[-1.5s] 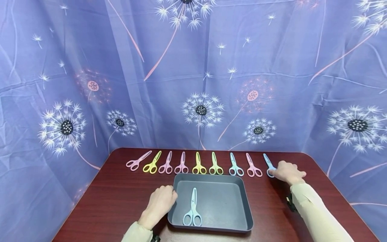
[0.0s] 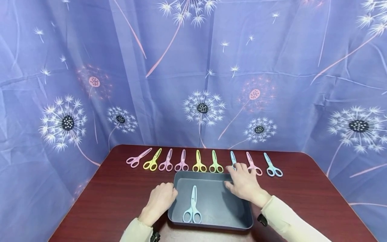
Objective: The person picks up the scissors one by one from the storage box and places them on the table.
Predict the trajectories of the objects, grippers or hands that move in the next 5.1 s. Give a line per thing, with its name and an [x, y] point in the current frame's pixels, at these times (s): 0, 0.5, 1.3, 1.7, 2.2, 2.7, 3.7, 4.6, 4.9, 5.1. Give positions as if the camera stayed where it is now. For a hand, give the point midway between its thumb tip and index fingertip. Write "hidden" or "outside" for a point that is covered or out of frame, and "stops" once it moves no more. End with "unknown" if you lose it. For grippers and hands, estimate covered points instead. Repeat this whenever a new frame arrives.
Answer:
light blue scissors: [193, 206] [193, 206] [192, 205] [192, 205] [193, 206] [194, 207] [199, 198] [228, 178] [239, 172] [248, 169]
right hand: [228, 175] [217, 185] [195, 213] [195, 215] [202, 215] [204, 214] [209, 206] [239, 186] [250, 182] [258, 180]

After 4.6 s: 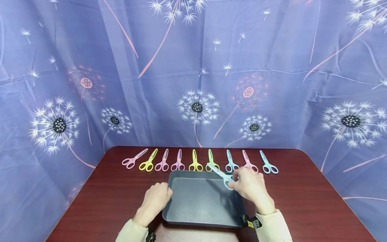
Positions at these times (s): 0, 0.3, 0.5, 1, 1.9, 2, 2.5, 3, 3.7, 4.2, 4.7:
light blue scissors: [224, 176] [235, 170] [244, 167] [263, 161] [283, 162] stops
right hand: [234, 184] [246, 180] [254, 177] [271, 171] [290, 169] stops

